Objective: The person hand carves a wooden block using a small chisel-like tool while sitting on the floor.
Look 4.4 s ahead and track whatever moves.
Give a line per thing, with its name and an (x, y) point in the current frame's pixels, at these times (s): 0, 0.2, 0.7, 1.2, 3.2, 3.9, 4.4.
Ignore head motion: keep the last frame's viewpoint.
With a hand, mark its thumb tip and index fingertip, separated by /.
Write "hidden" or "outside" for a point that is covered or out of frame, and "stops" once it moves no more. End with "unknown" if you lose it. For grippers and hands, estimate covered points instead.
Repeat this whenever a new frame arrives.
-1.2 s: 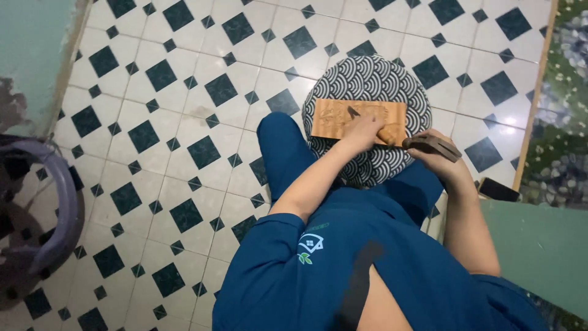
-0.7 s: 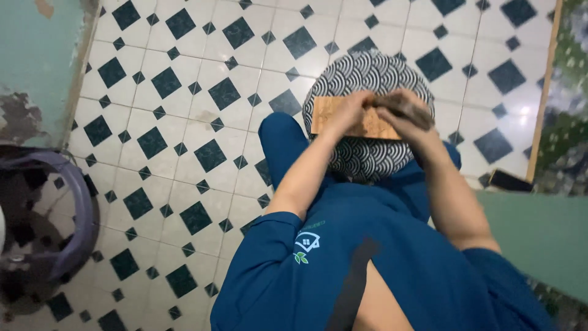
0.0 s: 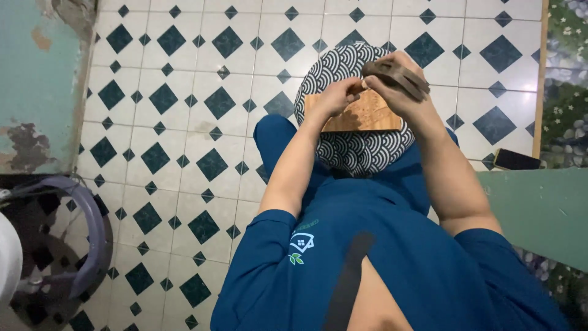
small wooden-handled chisel: (358, 89) (359, 86) (355, 90) (361, 87) (368, 101) (381, 108) (377, 108)
dark wooden mallet: (397, 76) (397, 85) (390, 80) (428, 71) (413, 123) (441, 110) (425, 128)
left hand: (354, 100)/(354, 96) (356, 96)/(354, 94) (363, 93)/(360, 88) (363, 95)/(361, 90) (369, 105)/(374, 99) (380, 133)/(387, 109) (381, 109)/(384, 106)
right hand: (368, 80)/(375, 66) (367, 94)/(374, 87) (357, 88)/(367, 75) (398, 79)/(406, 67) (381, 122)/(392, 124) (412, 101)/(419, 103) (394, 128)/(407, 128)

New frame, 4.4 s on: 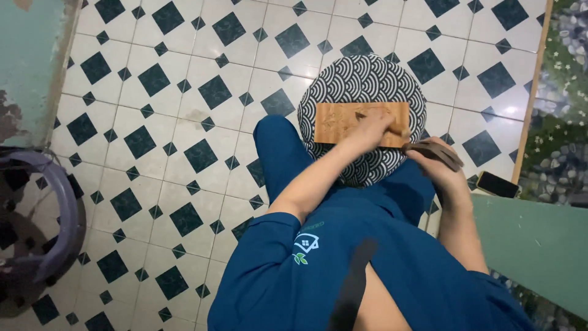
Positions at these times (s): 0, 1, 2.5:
small wooden-handled chisel: (386, 126) (380, 133) (342, 82)
left hand: (390, 127)/(392, 124) (383, 133)/(389, 128) (355, 87)/(348, 76)
right hand: (405, 149)/(416, 150) (399, 150)/(410, 143) (397, 144)/(408, 131)

